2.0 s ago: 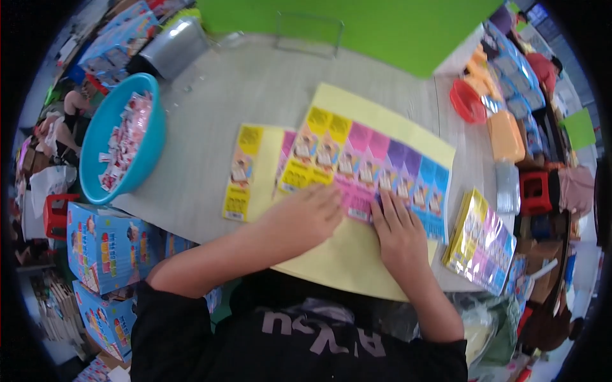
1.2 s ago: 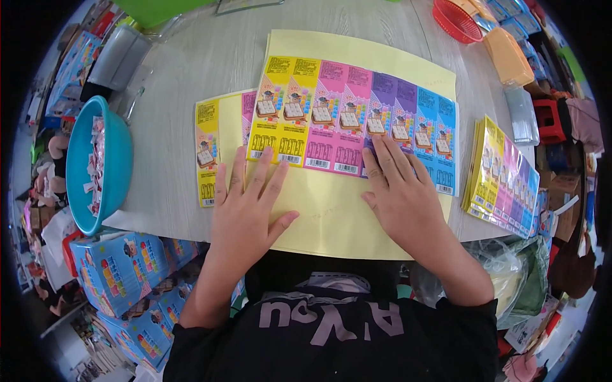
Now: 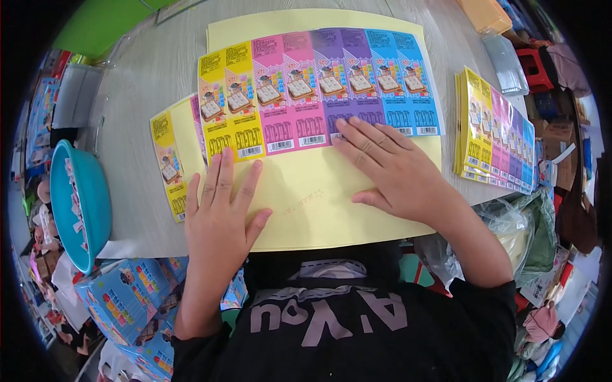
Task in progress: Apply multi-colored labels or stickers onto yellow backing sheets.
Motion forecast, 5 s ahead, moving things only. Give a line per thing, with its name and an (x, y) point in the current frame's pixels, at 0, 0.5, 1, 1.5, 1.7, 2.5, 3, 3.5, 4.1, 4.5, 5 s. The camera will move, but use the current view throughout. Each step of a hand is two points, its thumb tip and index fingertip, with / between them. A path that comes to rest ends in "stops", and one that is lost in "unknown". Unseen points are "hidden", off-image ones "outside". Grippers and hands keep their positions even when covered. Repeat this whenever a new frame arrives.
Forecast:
multi-colored label sheet with yellow backing: (316, 88) (316, 88) (311, 84) (311, 120) (311, 124) (310, 133) (329, 158) (324, 158) (309, 147) (340, 145) (468, 108)
left hand: (261, 209)/(251, 163) (264, 208)/(254, 165) (258, 188)/(251, 155) (301, 189)/(300, 161) (301, 189)/(299, 168) (289, 203)/(296, 186) (270, 226)/(272, 196) (253, 218)/(266, 195) (235, 217)/(244, 202) (227, 217)/(245, 201) (256, 234)/(224, 192)
right hand: (351, 202)/(338, 139) (392, 189)/(396, 129) (405, 173)/(422, 123) (368, 178)/(366, 141) (362, 179)/(356, 145) (351, 191)/(338, 162) (367, 198)/(366, 188) (382, 200)/(374, 190) (427, 199)/(419, 187) (376, 203)/(365, 177) (415, 187)/(409, 158)

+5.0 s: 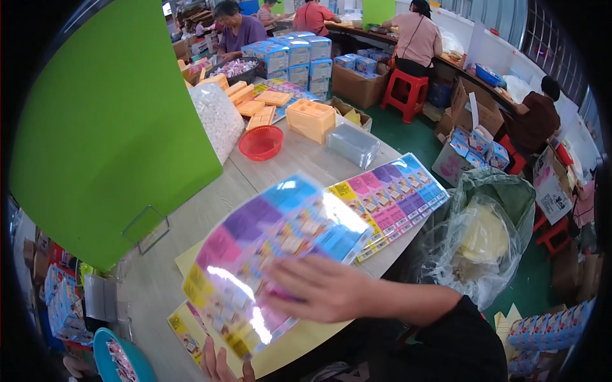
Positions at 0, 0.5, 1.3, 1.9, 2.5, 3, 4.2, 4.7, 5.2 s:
multi-colored label sheet with yellow backing: (273, 256) (384, 207) (373, 205) stops
multi-colored label sheet with yellow backing: (292, 344) (292, 344) (292, 344) (243, 298) (239, 262) stops
left hand: (250, 362)/(221, 345) (287, 370)/(269, 338) (299, 364)/(285, 338) (260, 379)/(260, 374) (264, 327)/(256, 308) (256, 319)/(245, 300) (255, 319)/(245, 299) (263, 320)/(245, 294) (256, 317)/(237, 291)
right hand: (293, 299)/(270, 292) (419, 226)/(403, 211) (402, 248)/(379, 239) (353, 306)/(340, 309) (282, 231)/(280, 225) (289, 232)/(275, 221) (281, 327)/(254, 295) (281, 332)/(255, 297) (301, 341)/(272, 303)

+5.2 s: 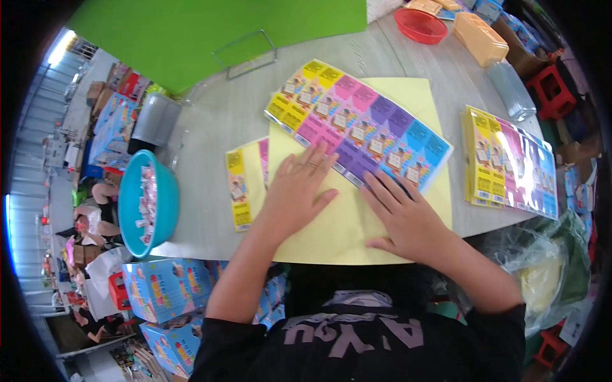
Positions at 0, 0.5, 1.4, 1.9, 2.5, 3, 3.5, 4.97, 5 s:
multi-colored label sheet with yellow backing: (359, 128) (354, 136) (361, 143) (361, 126) (351, 132) (351, 139) (357, 130) (347, 123) (344, 123)
left hand: (335, 192)/(331, 153) (299, 162)/(283, 126) (302, 150)/(273, 117) (330, 165)/(312, 128) (336, 184)/(339, 167) (336, 176)/(337, 163) (336, 173)/(339, 152) (323, 164)/(326, 153) (319, 163)/(322, 153)
right hand: (365, 246)/(365, 187) (372, 258)/(377, 204) (369, 243)/(365, 195) (370, 183)/(361, 154) (388, 175)/(381, 163) (388, 175)/(382, 168) (382, 162)/(377, 152) (373, 156)/(366, 150) (376, 155)/(369, 150)

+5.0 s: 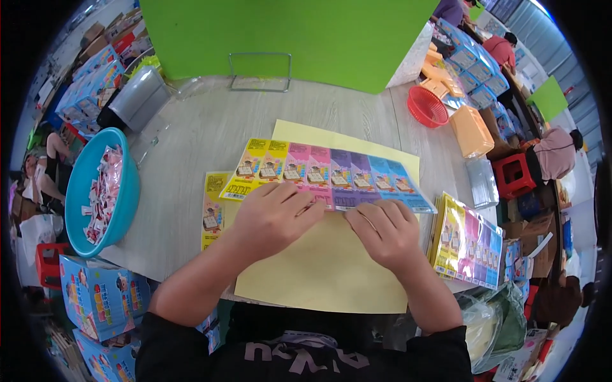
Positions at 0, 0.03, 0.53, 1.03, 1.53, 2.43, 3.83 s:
multi-colored label sheet with yellow backing: (330, 177) (327, 176) (322, 169) (311, 176) (327, 173) (344, 222) (345, 222)
left hand: (306, 214)/(313, 205) (301, 212)/(308, 204) (315, 210)/(318, 200) (312, 225)/(323, 219) (283, 205)/(285, 199) (270, 239)/(225, 240) (289, 247)/(301, 232)
right hand: (355, 219)/(352, 214) (358, 220)/(355, 215) (375, 214)/(374, 209) (363, 225)/(364, 221) (374, 218)/(383, 218) (396, 268)/(412, 267) (392, 268)/(392, 256)

